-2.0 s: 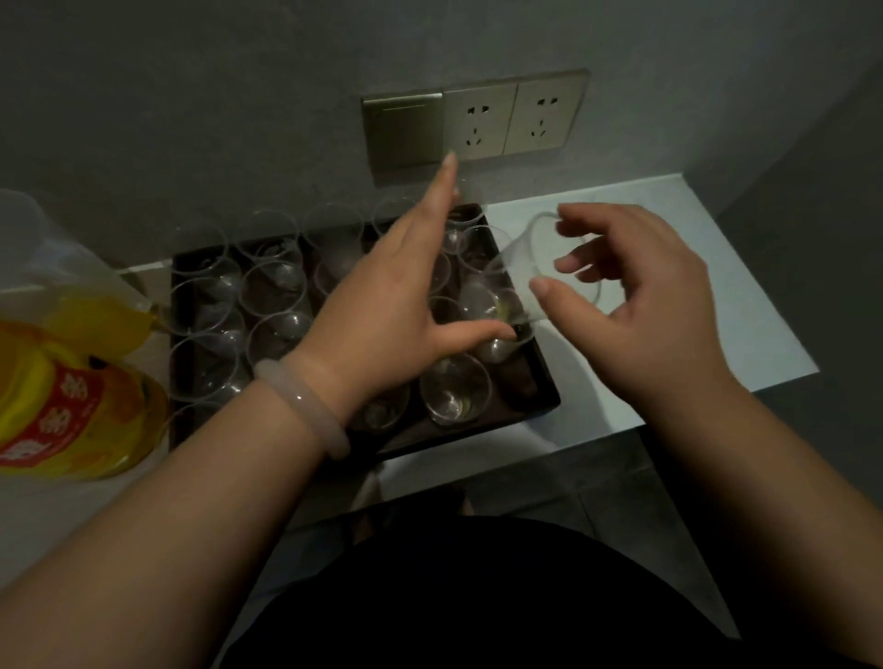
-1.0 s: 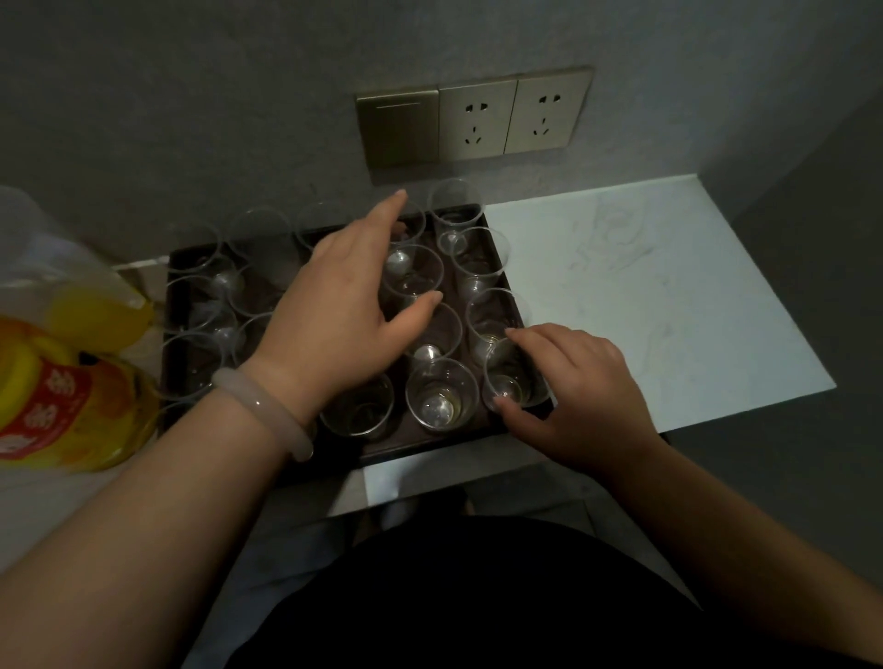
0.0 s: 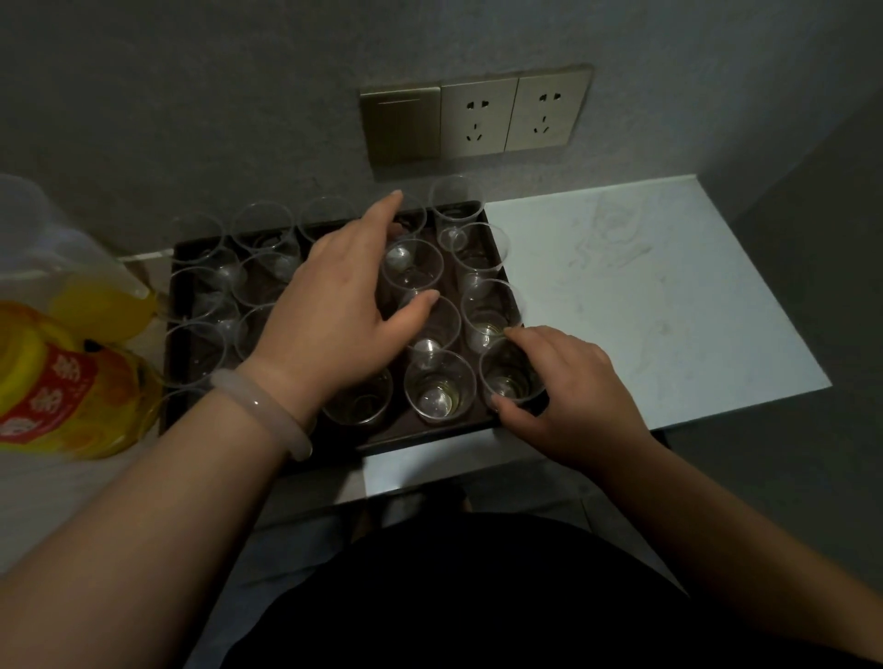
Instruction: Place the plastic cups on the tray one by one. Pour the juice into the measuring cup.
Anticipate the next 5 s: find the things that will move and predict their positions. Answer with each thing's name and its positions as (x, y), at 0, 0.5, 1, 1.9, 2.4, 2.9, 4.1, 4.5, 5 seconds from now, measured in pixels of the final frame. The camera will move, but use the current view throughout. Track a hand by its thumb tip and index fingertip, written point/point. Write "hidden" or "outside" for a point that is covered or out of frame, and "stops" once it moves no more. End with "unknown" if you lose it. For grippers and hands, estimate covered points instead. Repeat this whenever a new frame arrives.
large orange juice bottle: (69, 386) (69, 386) (69, 386) (69, 386) (69, 386) (69, 386) (49, 338) (37, 337) (46, 336)
left hand: (436, 295)/(397, 184) (432, 291)/(392, 183) (407, 294)/(387, 222) (82, 340)/(114, 278) outside outside outside outside outside
right hand: (495, 395)/(504, 333) (489, 392)/(507, 336) (467, 352)/(478, 321) (154, 299)/(184, 289) outside outside outside outside outside

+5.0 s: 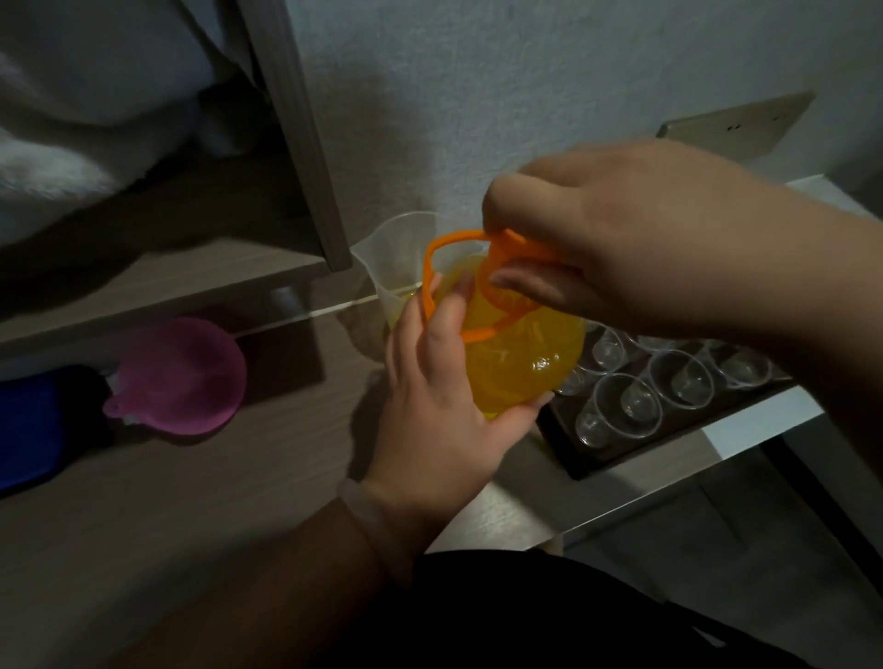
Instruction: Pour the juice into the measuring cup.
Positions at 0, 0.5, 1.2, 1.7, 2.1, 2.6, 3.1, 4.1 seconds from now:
large orange juice bottle: (510, 338) (508, 334) (512, 332) (512, 332) (511, 335) (509, 334) (504, 325) (500, 323)
orange bottle cap: (524, 250) (524, 239) (525, 259) (525, 250) (529, 246) (531, 231) (621, 398) (521, 474)
left hand: (548, 397)/(458, 278) (548, 398)/(456, 277) (555, 401)/(466, 279) (544, 407)/(473, 296) (545, 412)/(483, 304) stops
right hand: (494, 273)/(498, 225) (489, 259)/(521, 196) (549, 274)/(472, 224) (521, 267)/(488, 224) (509, 268)/(489, 217) (509, 250)/(483, 168) (619, 420)/(627, 372) (507, 480)/(524, 474)

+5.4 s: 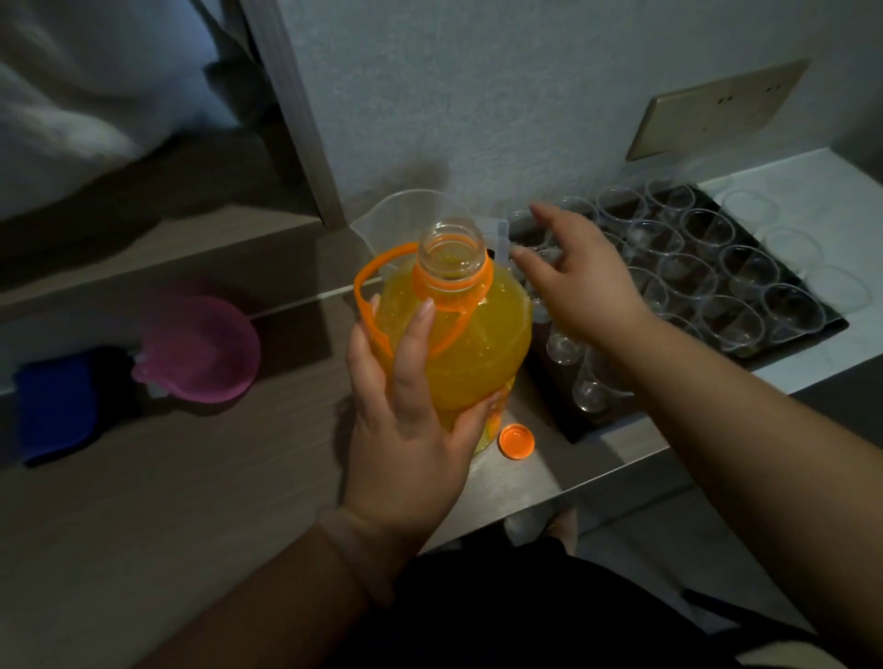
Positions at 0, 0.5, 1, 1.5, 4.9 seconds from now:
large orange juice bottle: (455, 338) (435, 350) (424, 356) (424, 348) hidden
translucent measuring cup: (411, 228) (437, 229) (469, 260) (470, 258) (340, 319)
left hand: (502, 400)/(427, 297) (485, 411)/(405, 317) (475, 417)/(397, 317) (483, 419)/(377, 304) unknown
right hand: (515, 249)/(533, 203) (494, 272)/(511, 263) (507, 302)/(524, 294) (508, 303)/(525, 300) unknown

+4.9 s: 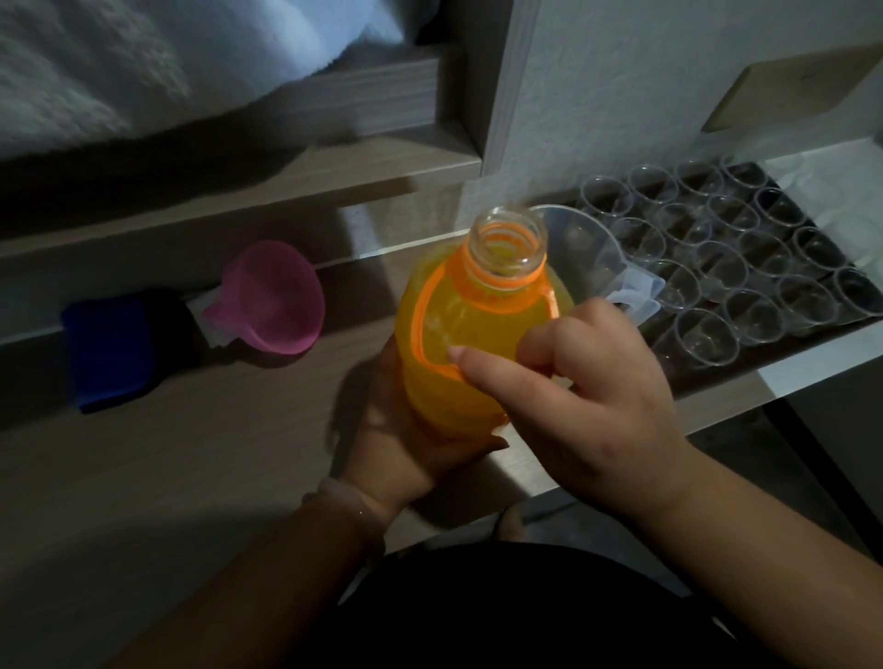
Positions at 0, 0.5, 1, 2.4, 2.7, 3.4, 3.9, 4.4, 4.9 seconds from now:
large orange juice bottle: hidden hidden (475, 332) (452, 353) (456, 344) (475, 325) (484, 348) (471, 344) (492, 335)

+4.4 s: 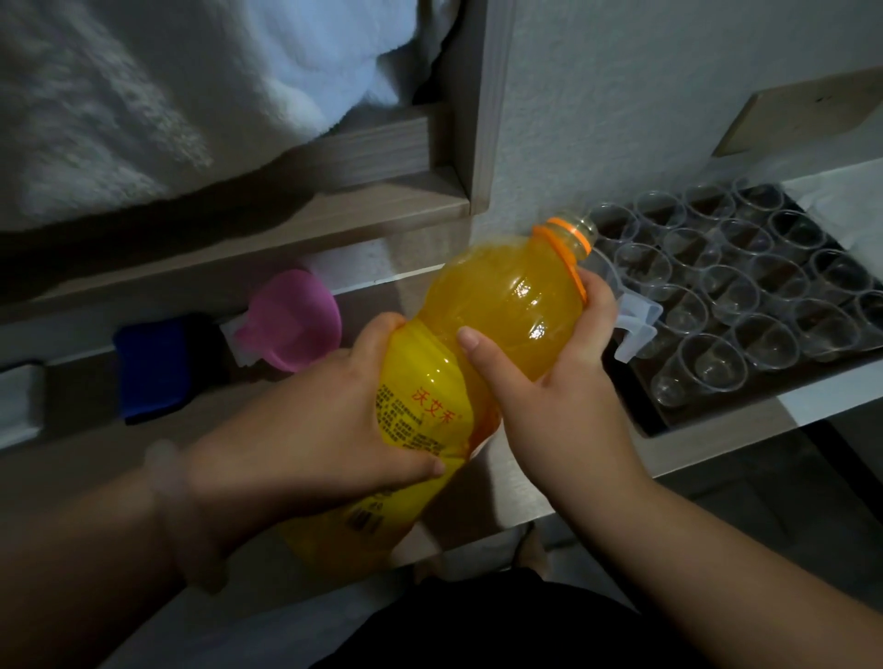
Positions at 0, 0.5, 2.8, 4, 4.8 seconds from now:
large orange juice bottle: (453, 370) (474, 361) (448, 356) (400, 366) (394, 356)
left hand: (451, 476)/(423, 309) (461, 487)/(418, 337) (449, 445)/(404, 343) (395, 444)/(373, 308) (380, 437)/(366, 298)
right hand: (471, 343)/(570, 251) (447, 393)/(562, 265) (483, 333)/(466, 284) (496, 311)/(484, 248) (487, 310)/(484, 246)

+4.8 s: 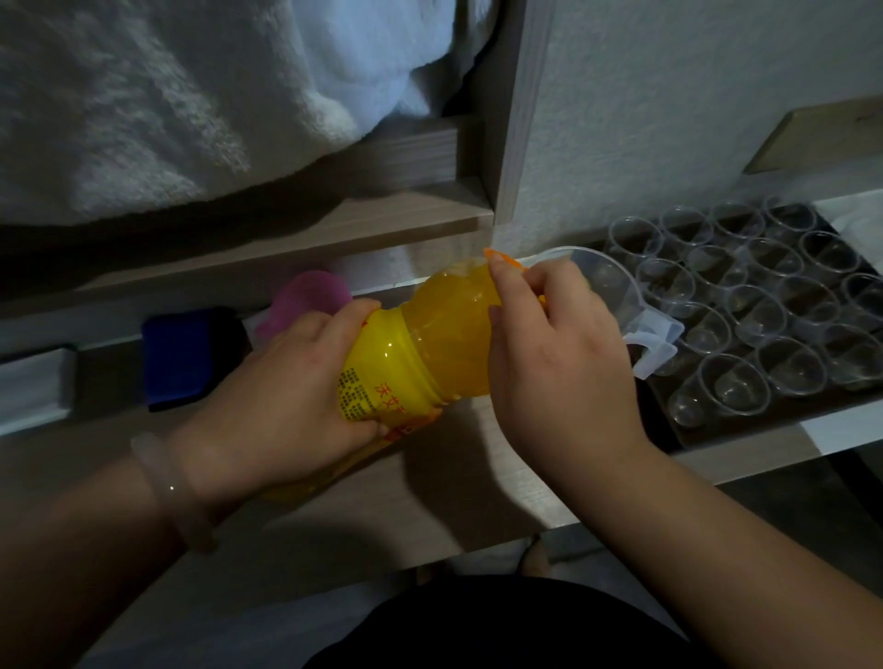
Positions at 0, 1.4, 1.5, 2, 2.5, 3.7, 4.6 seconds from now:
large orange juice bottle: (411, 361) (410, 357) (408, 357) (408, 353) (407, 351) (410, 344) (442, 352)
left hand: (393, 441)/(387, 303) (386, 434)/(384, 296) (387, 435)/(384, 295) (385, 432)/(382, 288) (382, 427)/(384, 286) (384, 422)/(385, 280) (425, 432)/(408, 299)
right hand: (505, 321)/(505, 258) (502, 315)/(504, 254) (501, 316)/(503, 255) (505, 316)/(507, 254) (508, 315)/(510, 252) (505, 302)/(513, 249) (520, 314)/(525, 247)

